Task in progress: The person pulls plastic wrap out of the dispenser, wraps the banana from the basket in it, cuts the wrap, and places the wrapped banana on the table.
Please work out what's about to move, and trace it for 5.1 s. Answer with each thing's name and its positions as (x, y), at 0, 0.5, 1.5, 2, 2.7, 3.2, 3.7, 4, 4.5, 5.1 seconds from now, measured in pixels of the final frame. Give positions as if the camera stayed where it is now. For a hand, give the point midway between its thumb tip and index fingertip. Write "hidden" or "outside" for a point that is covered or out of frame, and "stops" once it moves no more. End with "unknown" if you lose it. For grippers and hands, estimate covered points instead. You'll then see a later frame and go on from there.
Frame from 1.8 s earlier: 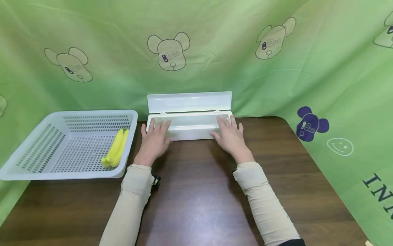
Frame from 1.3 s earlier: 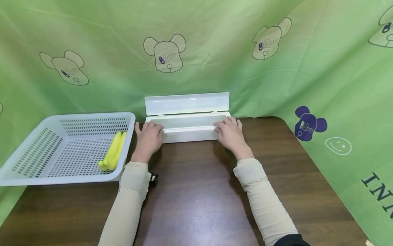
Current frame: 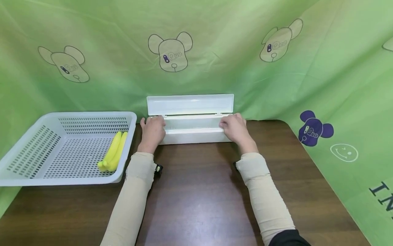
clear plastic wrap: hidden (194, 127) (194, 123) (195, 124) (192, 123) (192, 122) (192, 119) (191, 117) (191, 111) (192, 105)
left hand: (174, 126) (186, 125) (180, 121) (180, 123) (175, 124) (171, 123) (170, 118) (171, 117) (164, 110) (162, 92)
right hand: (231, 125) (229, 117) (229, 118) (229, 121) (229, 121) (233, 122) (234, 117) (234, 112) (239, 107) (244, 88)

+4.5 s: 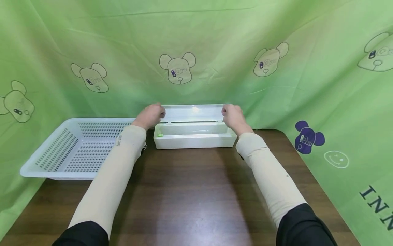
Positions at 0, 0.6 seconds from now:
left hand: (170, 117) (169, 101)
right hand: (237, 115) (241, 99)

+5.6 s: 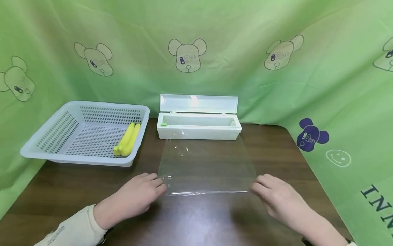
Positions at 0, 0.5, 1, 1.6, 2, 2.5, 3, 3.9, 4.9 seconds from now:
yellow banana bunch: (128, 140) (128, 140) (128, 140) (128, 140) (128, 140) (128, 140) (128, 140) (123, 136) (123, 127)
left hand: (166, 191) (161, 192) (164, 199) (167, 190) (174, 183) (173, 185) (154, 152) (118, 133) (119, 120)
right hand: (264, 190) (259, 197) (252, 199) (245, 195) (239, 186) (245, 185) (250, 135) (246, 124) (246, 122)

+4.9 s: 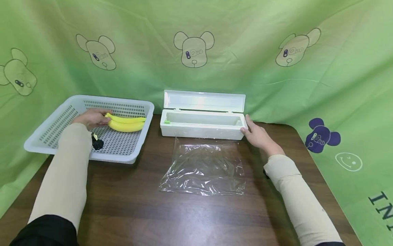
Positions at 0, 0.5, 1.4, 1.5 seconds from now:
yellow banana bunch: (126, 124) (125, 121) (121, 115) (122, 112)
left hand: (122, 116) (123, 113) (122, 99) (122, 95)

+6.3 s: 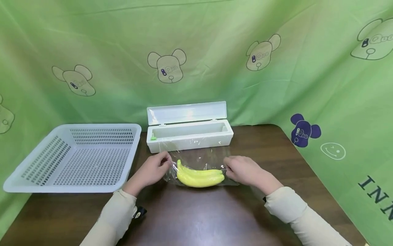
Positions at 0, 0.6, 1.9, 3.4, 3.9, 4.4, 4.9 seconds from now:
yellow banana bunch: (199, 177) (199, 168) (195, 182) (193, 172) (192, 169) (193, 166) (193, 164)
clear plastic wrap: (196, 163) (196, 158) (196, 165) (191, 158) (191, 155) stops
left hand: (181, 163) (181, 159) (183, 176) (175, 158) (177, 151) (178, 160) (176, 150)
right hand: (241, 170) (239, 171) (241, 177) (223, 166) (219, 159) (223, 157) (222, 157)

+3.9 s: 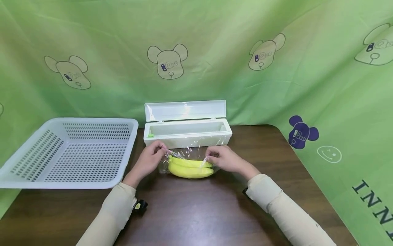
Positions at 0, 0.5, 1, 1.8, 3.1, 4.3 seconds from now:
yellow banana bunch: (190, 168) (190, 166) (191, 164) (189, 160) (191, 154) (189, 158)
left hand: (175, 150) (175, 159) (173, 149) (177, 148) (178, 151) (173, 145)
right hand: (217, 159) (222, 157) (221, 157) (219, 157) (224, 144) (221, 144)

